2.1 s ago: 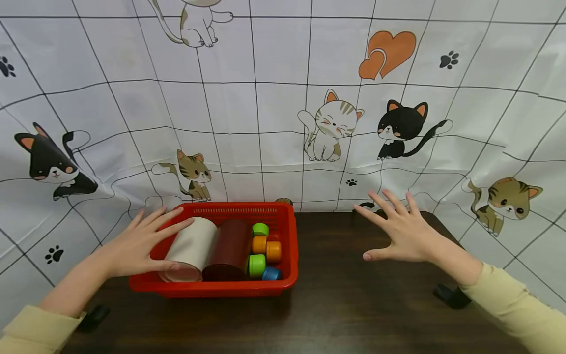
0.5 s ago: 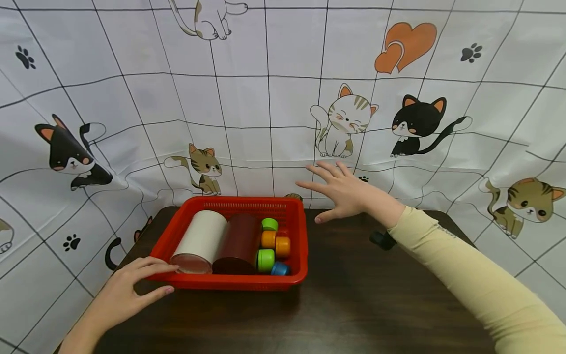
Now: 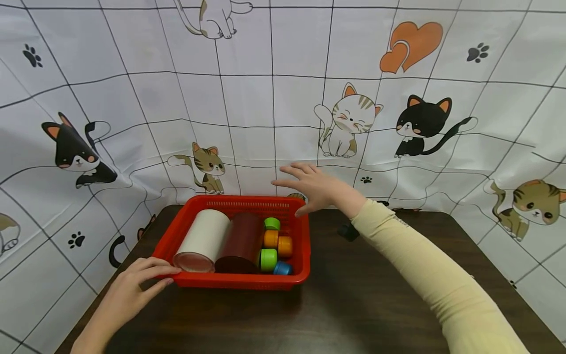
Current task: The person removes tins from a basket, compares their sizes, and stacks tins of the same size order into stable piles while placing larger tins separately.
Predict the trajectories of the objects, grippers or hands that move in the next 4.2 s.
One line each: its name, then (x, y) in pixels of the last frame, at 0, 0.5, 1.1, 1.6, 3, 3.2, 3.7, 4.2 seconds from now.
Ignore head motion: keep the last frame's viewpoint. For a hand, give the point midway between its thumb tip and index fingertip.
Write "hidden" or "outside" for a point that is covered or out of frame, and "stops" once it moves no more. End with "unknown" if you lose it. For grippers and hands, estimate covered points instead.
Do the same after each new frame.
small green tin: (272, 224) (272, 224) (272, 224) (272, 224) (276, 227) (277, 224) (276, 216) (281, 208)
right hand: (281, 198) (266, 200) (265, 208) (267, 219) (272, 227) (273, 223) (272, 214) (277, 207)

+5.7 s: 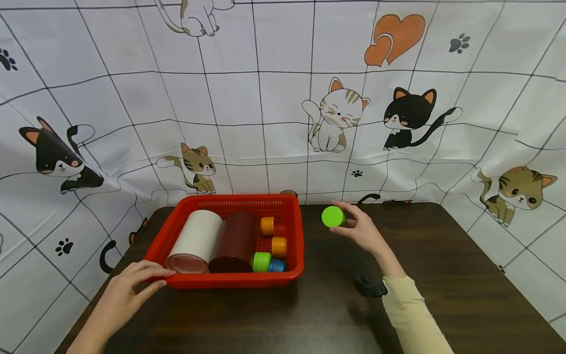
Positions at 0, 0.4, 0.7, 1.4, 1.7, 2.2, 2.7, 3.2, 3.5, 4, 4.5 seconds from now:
small green tin: (333, 217) (333, 229) (334, 235) (330, 250) (330, 251) stops
right hand: (328, 215) (328, 229) (328, 236) (324, 249) (325, 249) (326, 250) (326, 250) (326, 249) (326, 249) (323, 234) (298, 200)

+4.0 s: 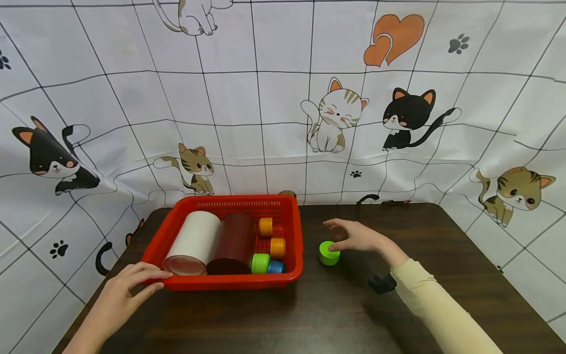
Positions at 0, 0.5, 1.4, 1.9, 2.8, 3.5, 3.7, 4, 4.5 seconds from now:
small orange tin: (265, 227) (265, 227) (265, 227) (265, 227) (266, 228) (267, 225) (267, 219) (267, 212) (277, 204)
right hand: (322, 235) (297, 201) (257, 199) (259, 215) (261, 226) (261, 224) (261, 218) (261, 211) (269, 204)

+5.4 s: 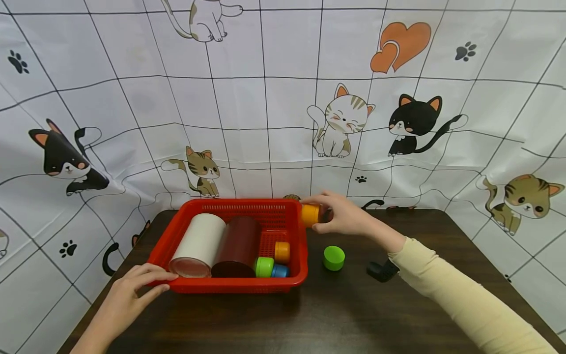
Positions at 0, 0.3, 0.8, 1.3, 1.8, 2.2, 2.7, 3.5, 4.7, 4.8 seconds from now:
small orange tin: (310, 215) (316, 220) (331, 222) (338, 231) (337, 235) (336, 239) (336, 243) (335, 248) stops
right hand: (303, 214) (310, 218) (326, 221) (331, 230) (329, 234) (329, 238) (328, 241) stops

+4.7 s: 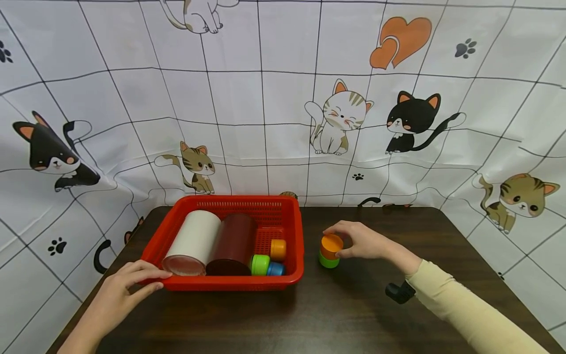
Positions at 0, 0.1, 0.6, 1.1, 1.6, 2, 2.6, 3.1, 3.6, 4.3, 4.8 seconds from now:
small orange tin: (278, 249) (278, 249) (278, 249) (278, 249) (278, 249) (278, 249) (278, 249) (278, 249) (276, 248) (273, 246) (266, 232)
right hand: (326, 244) (326, 243) (323, 233) (307, 221) (285, 223) (271, 232) (267, 246) (271, 249) (267, 247) (266, 246) (263, 234)

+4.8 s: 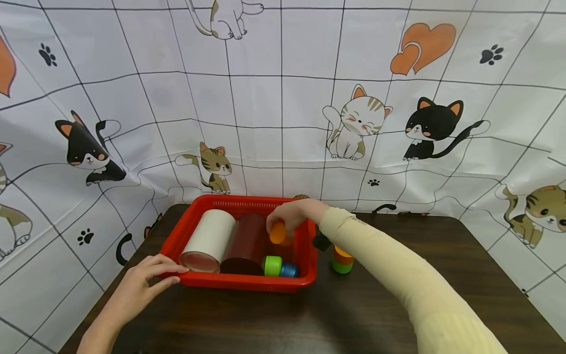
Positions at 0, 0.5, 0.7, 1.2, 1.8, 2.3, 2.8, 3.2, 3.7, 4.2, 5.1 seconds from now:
small orange tin: (280, 233) (287, 219) (295, 217) (322, 220) (340, 231) (346, 239) stops
right hand: (277, 235) (282, 224) (289, 219) (316, 219) (335, 229) (342, 239) (342, 241) (343, 242) (343, 241) (337, 237) (289, 237)

